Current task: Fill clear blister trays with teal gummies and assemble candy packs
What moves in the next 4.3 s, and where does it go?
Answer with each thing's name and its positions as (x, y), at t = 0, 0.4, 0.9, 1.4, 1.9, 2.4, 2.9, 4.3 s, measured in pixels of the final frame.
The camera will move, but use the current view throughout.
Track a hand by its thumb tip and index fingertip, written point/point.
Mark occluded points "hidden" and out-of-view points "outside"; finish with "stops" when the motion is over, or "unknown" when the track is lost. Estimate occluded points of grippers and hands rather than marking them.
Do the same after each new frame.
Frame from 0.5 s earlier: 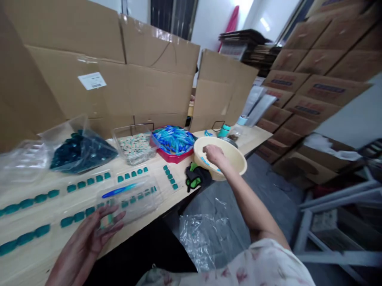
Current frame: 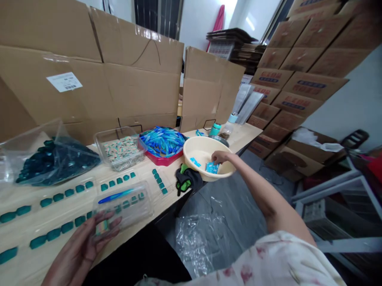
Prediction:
clear blister tray: (122, 210) (125, 209) (12, 285) outside outside outside outside outside
small green-striped candy packet: (102, 227) (104, 227) outside hidden outside outside outside outside
blue candy tube: (116, 196) (117, 196) outside outside outside outside outside outside
light blue sachet: (212, 168) (181, 162) (29, 278) outside outside outside outside outside
left hand: (98, 221)/(103, 213) (97, 223)/(105, 215) outside unknown
right hand: (215, 166)/(212, 163) (184, 159)/(184, 156) (38, 218)/(35, 216) outside outside outside outside outside

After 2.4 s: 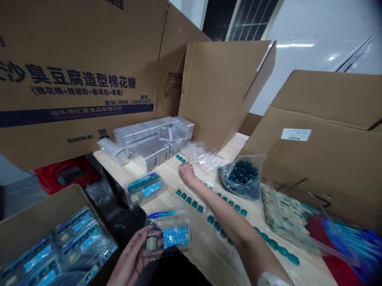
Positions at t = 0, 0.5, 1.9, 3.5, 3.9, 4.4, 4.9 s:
clear blister tray: (167, 233) (162, 230) (170, 245) (146, 190) stops
small green-striped candy packet: (152, 243) (148, 243) (156, 265) (135, 199) stops
blue candy tube: (162, 214) (156, 214) (160, 229) (139, 180) stops
light blue sachet: (176, 237) (171, 234) (178, 245) (153, 191) stops
blister tray with teal gummies: (182, 160) (179, 160) (172, 228) (145, 184) stops
left hand: (148, 234)/(153, 226) (146, 235)/(149, 227) (148, 241)/(162, 237) unknown
right hand: (182, 170)/(181, 170) (183, 163)/(181, 163) (173, 267)/(174, 270) (184, 171)/(186, 169) (178, 176)/(179, 175) (180, 172)/(177, 171) (180, 164)/(177, 165)

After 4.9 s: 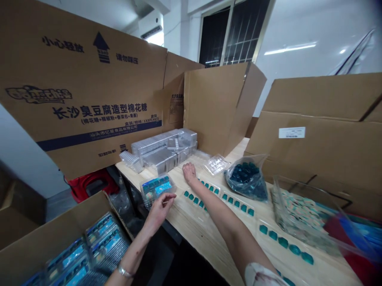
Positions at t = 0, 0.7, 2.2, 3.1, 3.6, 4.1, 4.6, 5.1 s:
clear blister tray: (190, 158) (239, 214) (297, 256) stops
left hand: (175, 199)/(176, 197) (222, 202)/(226, 199) (270, 227)/(275, 230) stops
right hand: (186, 169)/(184, 169) (246, 200)/(242, 198) (290, 204)/(290, 206) (287, 207)/(286, 206) (287, 210)/(287, 207) (286, 213)/(284, 210) (297, 211)/(295, 207) (300, 220)/(302, 219)

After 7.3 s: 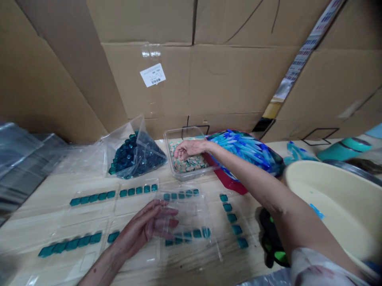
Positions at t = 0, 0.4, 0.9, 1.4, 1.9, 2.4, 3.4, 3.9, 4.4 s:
clear blister tray: (181, 217) (181, 215) (181, 216) (176, 214) (179, 252) (173, 260) (194, 251) (192, 269) outside
small green-striped candy packet: hidden hidden hidden (163, 199) (154, 246) (147, 264) (171, 258) (166, 283) outside
blue candy tube: hidden hidden hidden hidden hidden hidden hidden (211, 173) (171, 255)
left hand: (160, 208)/(167, 204) (160, 207)/(167, 203) (159, 207)/(167, 203) (149, 202)/(161, 198) (149, 231)/(162, 226) (141, 243)/(155, 236) (158, 236)/(175, 232) (154, 252)/(171, 244) (128, 280)/(150, 262)
right hand: (182, 161)/(177, 159) (179, 164)/(176, 162) (181, 161)/(177, 157) (167, 201)/(161, 192) (163, 248)/(153, 259) (153, 264)/(154, 269) (241, 163)/(241, 160) (222, 192)/(217, 176) (204, 261)/(184, 251)

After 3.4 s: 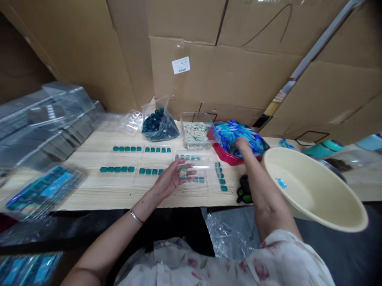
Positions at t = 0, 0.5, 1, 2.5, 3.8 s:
clear blister tray: (196, 170) (194, 177) (182, 182) (173, 183) (172, 180)
small green-striped candy packet: (183, 172) (180, 180) (165, 186) (160, 191) (158, 189)
blue candy tube: hidden (213, 138) (184, 170) (168, 170) (167, 169)
left hand: (178, 160)/(187, 162) (175, 166)/(183, 167) (161, 174)/(171, 173) (156, 179)/(165, 177) (155, 179)/(163, 175)
right hand: (236, 144)/(237, 143) (217, 148)/(216, 141) (201, 173)/(191, 169) (168, 183)/(164, 184) (163, 184)/(159, 186)

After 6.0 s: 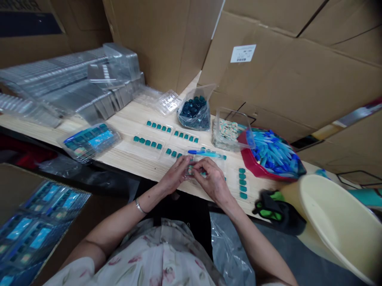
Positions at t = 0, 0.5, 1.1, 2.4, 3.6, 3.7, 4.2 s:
clear blister tray: (205, 166) (205, 164) (208, 163) (233, 175) (162, 172) (150, 168) (126, 175)
small green-striped candy packet: (190, 170) (190, 169) (193, 164) (219, 174) (146, 179) (134, 176) (109, 186)
blue candy tube: (202, 153) (202, 152) (205, 148) (235, 162) (159, 158) (146, 155) (121, 163)
light blue sachet: hidden hidden hidden (307, 212) (170, 175) (159, 170) (136, 175)
left hand: (189, 159)/(195, 159) (189, 157)/(195, 157) (193, 154)/(197, 153) (222, 167)/(226, 166) (147, 170)/(150, 164) (134, 170)/(138, 164) (105, 177)/(113, 171)
right hand: (196, 170)/(194, 171) (196, 167)/(197, 167) (197, 159)/(200, 159) (315, 225)/(307, 210) (200, 141)/(195, 138) (182, 134)/(178, 131) (145, 156)/(145, 139)

